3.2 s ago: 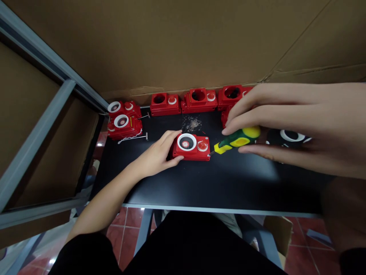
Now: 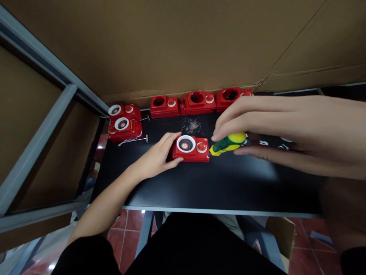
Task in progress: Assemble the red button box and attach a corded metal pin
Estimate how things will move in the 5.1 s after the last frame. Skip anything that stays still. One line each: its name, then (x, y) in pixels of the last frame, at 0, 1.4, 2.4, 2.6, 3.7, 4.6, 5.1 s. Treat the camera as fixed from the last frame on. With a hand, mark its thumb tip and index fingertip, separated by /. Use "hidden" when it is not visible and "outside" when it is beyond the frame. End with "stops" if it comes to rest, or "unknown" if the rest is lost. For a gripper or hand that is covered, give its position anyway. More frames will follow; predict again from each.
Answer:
green and yellow screwdriver: (226, 144) (223, 141) (228, 139) (229, 138) hidden hidden (234, 139)
right hand: (238, 152)/(213, 141) (234, 143)/(208, 143) unknown

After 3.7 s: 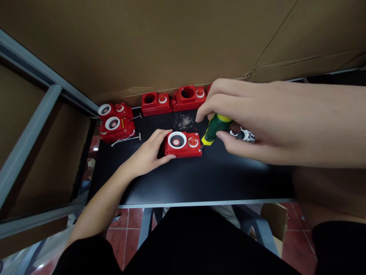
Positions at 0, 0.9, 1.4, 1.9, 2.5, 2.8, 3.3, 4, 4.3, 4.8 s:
green and yellow screwdriver: hidden hidden (220, 132) (217, 132) (214, 129) (209, 126) (207, 127) (205, 129) (204, 136) (201, 119)

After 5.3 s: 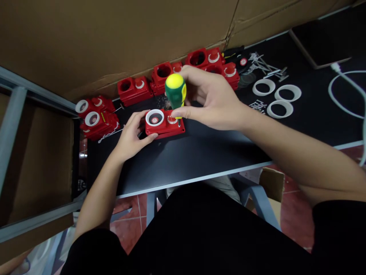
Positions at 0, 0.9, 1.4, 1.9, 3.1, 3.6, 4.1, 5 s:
green and yellow screwdriver: (176, 95) (178, 93) (182, 87) (181, 100) (187, 91) (188, 93) (193, 95) (185, 84)
left hand: (159, 136)/(152, 113) (159, 137)/(152, 119) (160, 137)/(152, 120) (160, 138)/(153, 120) (163, 140)/(156, 115) stops
right hand: (167, 121)/(172, 97) (169, 124)/(180, 99) (179, 120)/(175, 96) (167, 131)/(180, 103) (181, 122)/(174, 102) (174, 125)/(184, 102) (186, 124)/(179, 112) (181, 116)/(171, 94)

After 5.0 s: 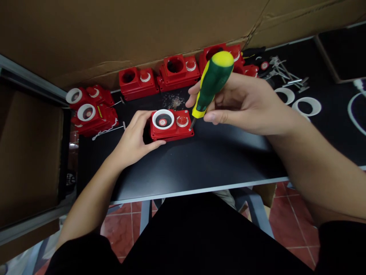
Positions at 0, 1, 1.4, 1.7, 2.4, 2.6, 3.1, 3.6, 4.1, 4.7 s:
red button box with white ring: (172, 125) (174, 128) (176, 129) (176, 129) (178, 131) stops
green and yellow screwdriver: (210, 86) (210, 88) (216, 96) (217, 96) (222, 108) (226, 109) (225, 92) (227, 103) (228, 103) (219, 103)
left hand: (168, 144)/(158, 115) (169, 145)/(159, 119) (169, 146)/(161, 119) (169, 145)/(162, 121) (172, 149)/(168, 115) (173, 149)/(166, 114) (177, 150)/(165, 118) (174, 149)/(167, 112) (176, 150)/(165, 114) (177, 152)/(167, 116)
right hand: (201, 125)/(189, 96) (186, 128)/(210, 99) (211, 111)/(203, 91) (198, 122)/(229, 89) (233, 115)/(201, 97) (236, 119)/(210, 102) (200, 113)/(245, 80) (242, 102)/(213, 80) (215, 121)/(243, 81) (217, 125)/(206, 93)

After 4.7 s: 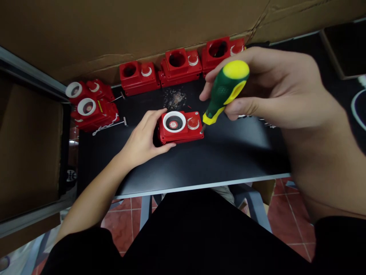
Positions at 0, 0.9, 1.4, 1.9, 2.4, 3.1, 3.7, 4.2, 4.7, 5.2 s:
green and yellow screwdriver: (223, 94) (227, 96) (229, 94) (232, 90) (228, 88) (226, 90) (218, 90) (231, 86) hidden (216, 149)
left hand: (177, 147)/(168, 111) (176, 147)/(167, 110) (177, 145)/(168, 115) (174, 144)/(167, 117) (170, 143)/(165, 117) (172, 145)/(165, 114) (170, 142)/(166, 117) (172, 143)/(169, 118) (166, 143)/(156, 104) (152, 130)/(154, 120)
right hand: (221, 117)/(210, 84) (224, 114)/(231, 87) (215, 115)/(248, 83) (217, 113)/(243, 80) (217, 108)/(233, 78) (215, 107)/(225, 74) (215, 106)/(204, 73) (229, 102)/(205, 69) unknown

